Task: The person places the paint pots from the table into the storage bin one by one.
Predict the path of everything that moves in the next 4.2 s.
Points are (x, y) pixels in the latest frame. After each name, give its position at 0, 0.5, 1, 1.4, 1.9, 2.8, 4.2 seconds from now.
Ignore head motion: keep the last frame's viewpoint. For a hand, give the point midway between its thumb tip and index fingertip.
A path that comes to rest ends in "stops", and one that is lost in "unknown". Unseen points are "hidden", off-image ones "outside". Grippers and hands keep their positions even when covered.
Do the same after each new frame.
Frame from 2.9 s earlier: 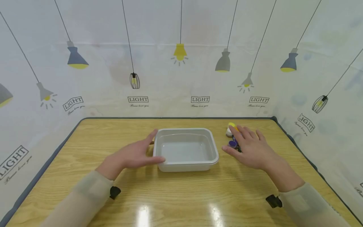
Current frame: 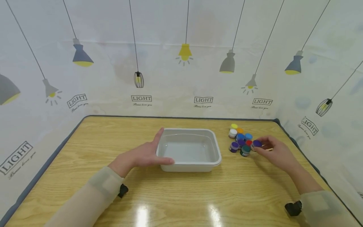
purple-lidded paint pot: (257, 145) (240, 138) (216, 131) (197, 132) (178, 135) (171, 144) (168, 145)
right hand: (251, 144) (236, 137) (213, 131) (195, 132) (177, 135) (171, 143) (170, 143)

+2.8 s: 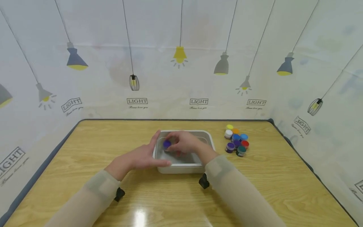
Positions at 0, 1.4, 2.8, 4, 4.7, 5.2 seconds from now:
right hand: (167, 145) (166, 145) (209, 128) (241, 148) (239, 150) (237, 151)

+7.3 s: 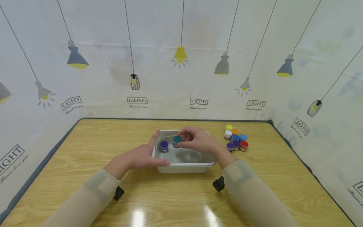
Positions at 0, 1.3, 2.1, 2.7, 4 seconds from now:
teal-lidded paint pot: (177, 141) (170, 154) (164, 154) stops
right hand: (178, 141) (171, 152) (170, 151) (170, 152) (211, 132)

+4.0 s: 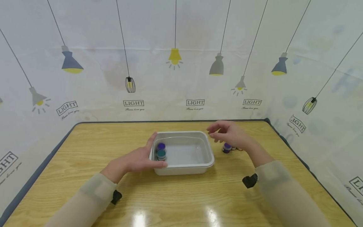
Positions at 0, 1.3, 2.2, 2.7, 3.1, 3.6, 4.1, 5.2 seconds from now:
red-lidded paint pot: hidden (241, 145) (242, 146) (242, 141) (230, 139) (208, 138) (189, 141) (166, 149)
right hand: (208, 132) (238, 142) (238, 144) (237, 140) (226, 138) (207, 138) (189, 140) (166, 148)

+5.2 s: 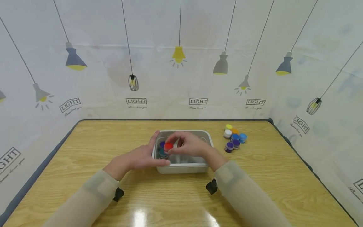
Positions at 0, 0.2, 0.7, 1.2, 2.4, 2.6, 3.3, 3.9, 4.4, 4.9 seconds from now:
red-lidded paint pot: (168, 148) (168, 151) (167, 157) (166, 158) stops
right hand: (169, 146) (168, 150) (168, 156) (167, 157) (166, 158) (166, 158) (176, 147) (215, 134) (236, 137) (236, 139)

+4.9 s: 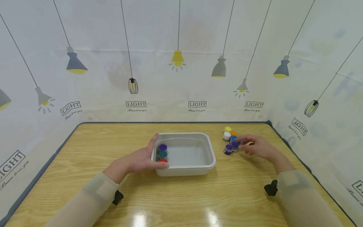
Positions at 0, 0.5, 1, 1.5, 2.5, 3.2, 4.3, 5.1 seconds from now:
purple-lidded paint pot: (235, 146) (235, 146) (237, 149) (238, 150) (224, 139) (188, 139) (174, 149) (172, 150)
right hand: (235, 141) (232, 143) (235, 146) (235, 148) (221, 138) (188, 138) (174, 147) (173, 146)

